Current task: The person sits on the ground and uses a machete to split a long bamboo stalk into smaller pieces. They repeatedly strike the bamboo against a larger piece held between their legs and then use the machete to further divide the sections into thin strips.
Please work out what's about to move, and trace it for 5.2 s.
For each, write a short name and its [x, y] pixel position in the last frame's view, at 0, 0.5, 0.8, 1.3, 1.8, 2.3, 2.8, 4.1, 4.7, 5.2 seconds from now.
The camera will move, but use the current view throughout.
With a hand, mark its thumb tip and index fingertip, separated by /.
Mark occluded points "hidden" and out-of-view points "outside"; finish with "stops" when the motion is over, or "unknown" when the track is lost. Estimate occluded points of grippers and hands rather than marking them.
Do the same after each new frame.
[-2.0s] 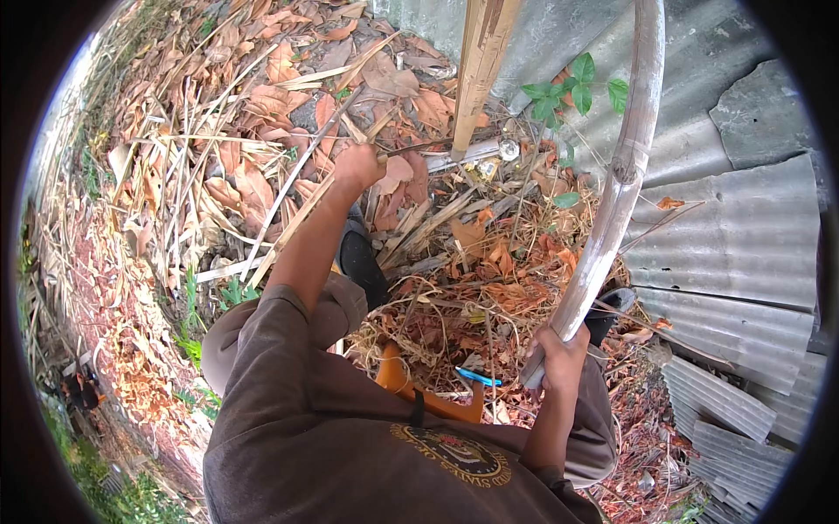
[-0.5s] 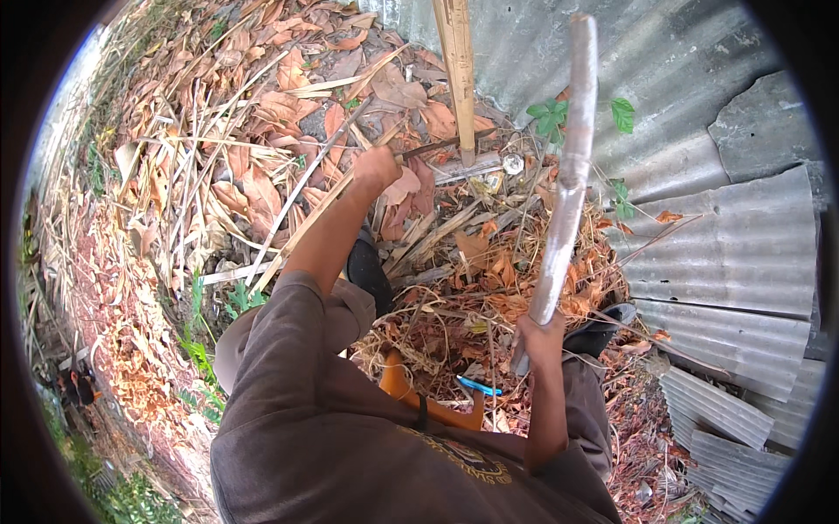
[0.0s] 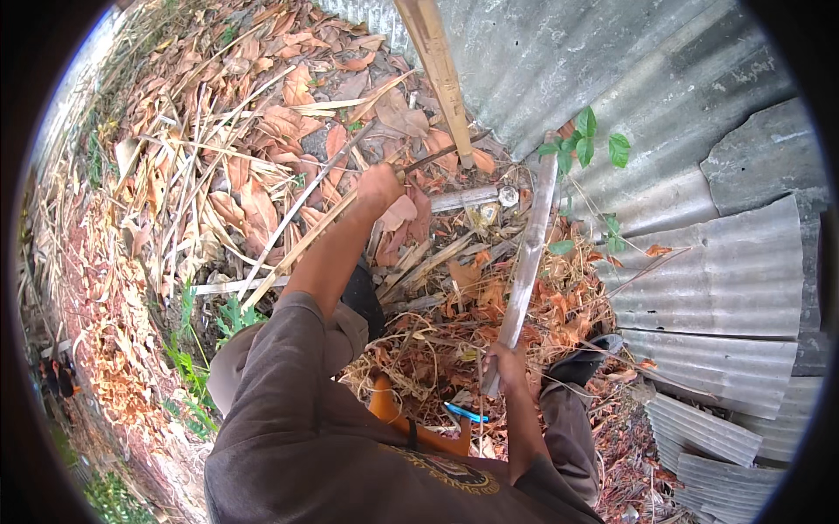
machete: [430, 159] [437, 163] [424, 178] [422, 176] [432, 170] [403, 170] [402, 173] hidden hidden hidden
thick grey bamboo club: [527, 262] [706, 347] [674, 254] [494, 258] [623, 225] [740, 379] [611, 278] [477, 223] [553, 316] [514, 333]
split tan bamboo stalk: [438, 68] [545, 85] [493, 94] [455, 86] [484, 104] [393, 85] [405, 90] [365, 122] [292, 198] [237, 290]
left hand: [399, 170]/[387, 167] [405, 174]/[397, 168] [398, 189]/[386, 185] [387, 188]/[380, 182] [403, 182]/[392, 176] [372, 182]/[362, 175] [366, 180]/[359, 170] [385, 181]/[375, 176] [342, 166]/[334, 163] [343, 240]/[323, 221]
right hand: [478, 355]/[479, 351] [575, 383]/[592, 370] [577, 369]/[587, 362] [469, 357]/[474, 349] [542, 290]/[550, 286] [686, 389]/[699, 373] [547, 388]/[552, 385] [477, 302]/[484, 295] [524, 420]/[536, 415] [434, 438]/[497, 414]

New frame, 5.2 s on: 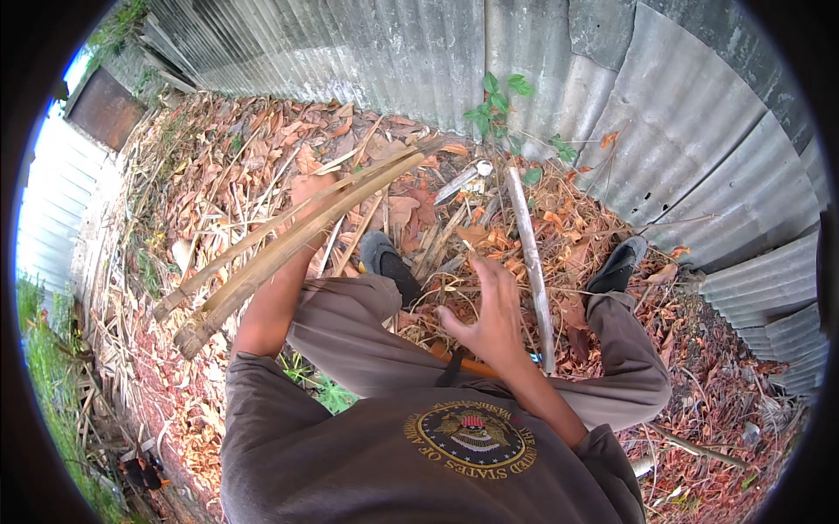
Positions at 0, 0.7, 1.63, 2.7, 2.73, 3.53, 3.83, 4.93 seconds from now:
machete: hidden [445, 303] [444, 271] [483, 297] [483, 298] [465, 285] [476, 289] [520, 274]
split tan bamboo stalk: [295, 238] [462, 234] [457, 217] [416, 174] [416, 175] [426, 163] [424, 169] [396, 203]
flat pale bamboo strip: hidden hidden hidden [424, 202] [424, 203] [404, 191] [418, 200] [258, 227]
left hand: [349, 191]/[337, 188] [450, 242]/[429, 201] [481, 142]/[469, 147] [422, 106]/[411, 109] [422, 106]/[413, 109] [415, 114]/[406, 114] [425, 118]/[414, 120] [93, 289]/[101, 270]
right hand: [447, 309]/[477, 259] [464, 221]/[465, 206] [475, 200]/[482, 176] [486, 316]/[497, 319] [485, 316]/[495, 320] [467, 318]/[471, 324] [477, 308]/[483, 307] [529, 332]/[530, 337]

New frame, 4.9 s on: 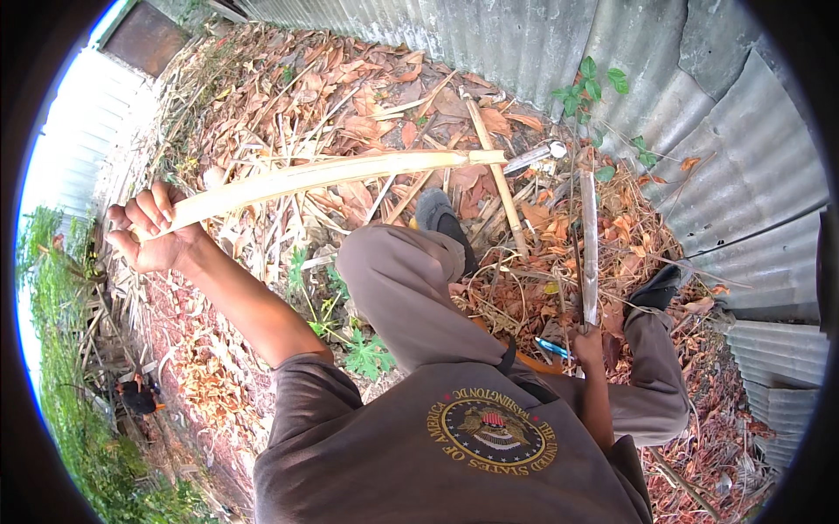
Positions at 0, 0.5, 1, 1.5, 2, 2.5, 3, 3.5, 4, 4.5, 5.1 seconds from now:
machete: [577, 269] [576, 260] [587, 252] [592, 252] [561, 183] [514, 101] [504, 104] [501, 120] [518, 96] [516, 102] [648, 240]
flat pale bamboo strip: [321, 173] [329, 175] [392, 127] [456, 113] [473, 120] [474, 126] [475, 134] [477, 137] [478, 132] [477, 114] [336, 119]
left hand: [103, 238]/[113, 217] [124, 212]/[133, 186] [264, 61]/[321, 34] [386, 38]/[446, 55] [436, 53]/[482, 83] [439, 61]/[483, 91] [446, 61]/[482, 92] [455, 66]/[487, 89] [456, 67]/[487, 94] [482, 104]/[492, 107] [271, 126]/[271, 127]
right hand: [572, 329]/[572, 334] [574, 329]/[574, 333] [578, 330]/[577, 332] [581, 328]/[581, 332] [554, 281]/[560, 277] [521, 233]/[530, 213] [525, 227]/[535, 198] [519, 228]/[523, 204] [525, 224]/[532, 190] [530, 203]/[513, 179] [614, 321]/[617, 303]

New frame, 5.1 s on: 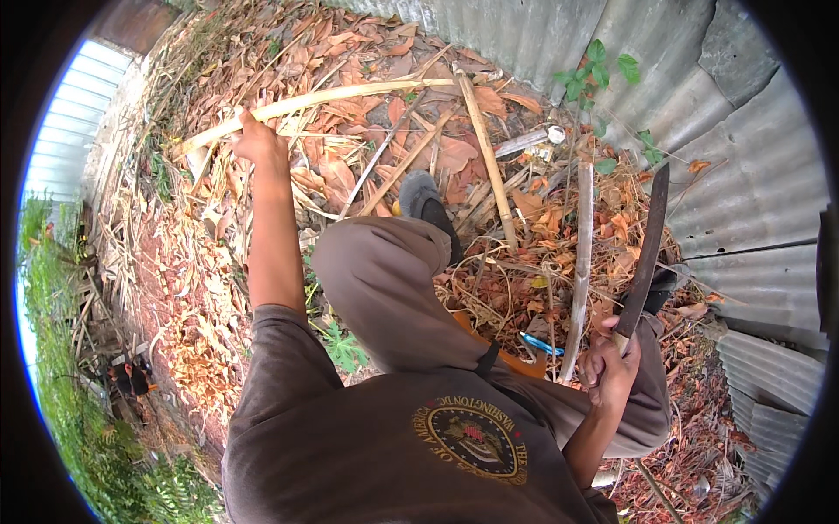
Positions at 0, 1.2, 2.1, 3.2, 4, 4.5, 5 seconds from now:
machete: [649, 255] [620, 278] [633, 299] [586, 149] [589, 146] [561, 159] [579, 152]
split tan bamboo stalk: [489, 157] [499, 146] [532, 58] [574, 167] [548, 164] [557, 186] [568, 216]
flat pale bamboo strip: [315, 98] [361, 191] stops
left hand: [242, 112]/[242, 112] [495, 149]/[486, 153] [550, 108]/[528, 89] [592, 151]/[576, 149] [577, 147]/[566, 148] [571, 174]/[569, 145] unknown
right hand: [602, 339]/[607, 320] [586, 344]/[592, 330] [573, 382]/[586, 367] [554, 303]/[566, 271] [553, 322]/[574, 287] [550, 290]/[560, 266] [571, 280]/[583, 258]

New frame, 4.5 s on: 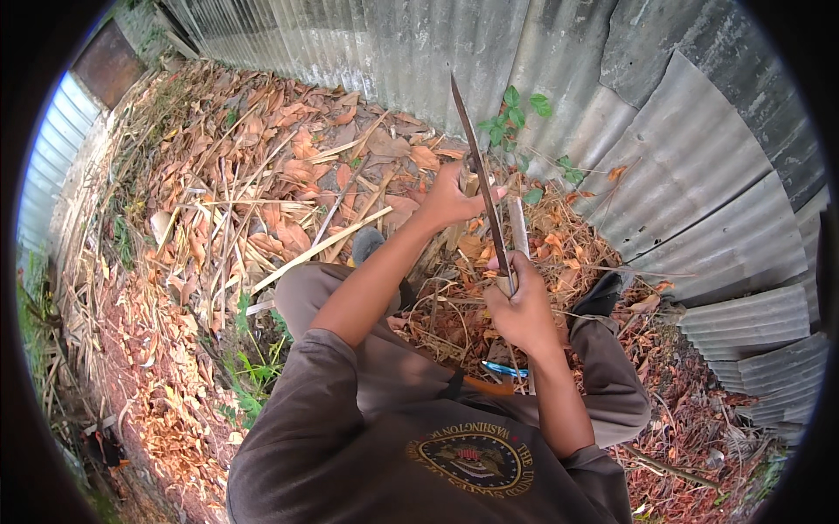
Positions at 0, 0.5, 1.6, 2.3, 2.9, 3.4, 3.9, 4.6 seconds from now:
machete: [482, 183] [495, 175] [457, 150] [414, 90] [437, 91] [419, 95] [403, 88] [432, 93]
thick grey bamboo club: [519, 233] [519, 233] [519, 233] [519, 284] [540, 255] [578, 206] [567, 255] [590, 317]
split tan bamboo stalk: [469, 186] [473, 203] [488, 184] [460, 169] [466, 168] [456, 163] [446, 166] [468, 174]
left hand: [494, 197]/[490, 176] [651, 71]/outside [431, 235]/[397, 184] [361, 151]/[349, 143] [387, 136]/[369, 125] [387, 141]/[363, 138] [364, 139]/[346, 142] [387, 144]/[373, 147]
right hand: [491, 289]/[496, 269] [507, 277]/[514, 258] [446, 194]/[427, 183] [520, 362]/[532, 357] [538, 355]/[539, 347] [558, 350]/[560, 338] [657, 312]/[665, 293] [621, 330]/[620, 311]

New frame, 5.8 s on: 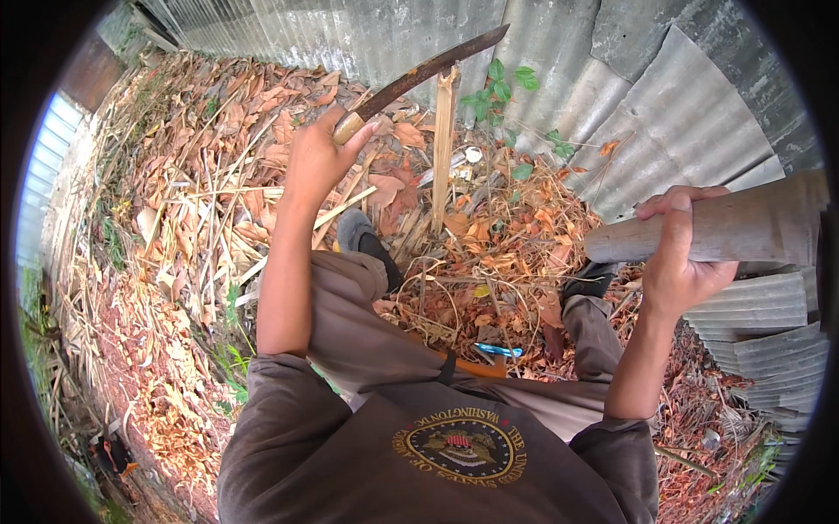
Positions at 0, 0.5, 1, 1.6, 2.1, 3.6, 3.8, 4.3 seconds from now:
machete: [413, 79] [419, 84] [425, 103] [413, 153] [439, 193] [448, 221] [449, 225] [451, 249]
thick grey bamboo club: [741, 225] [751, 256] [766, 270] [731, 269] [542, 248] [511, 247] stops
split tan bamboo stalk: [443, 147] [445, 146] [448, 148] [444, 138] [432, 115] [434, 182] [437, 188] [440, 208]
left hand: [378, 127]/[354, 121] [363, 133]/[337, 127] [373, 141]/[349, 131] [374, 185]/[354, 173] [444, 208]/[422, 186] [448, 92]/[448, 87] [458, 101]/[461, 95] [481, 96]/[480, 91]
right hand: [652, 208]/[664, 192] [748, 176]/[749, 174] [783, 237]/[791, 230] [679, 278]/[691, 266] [545, 307]/[565, 297] [453, 276]/[460, 269] [456, 272]/[463, 266] [450, 290]/[452, 287]

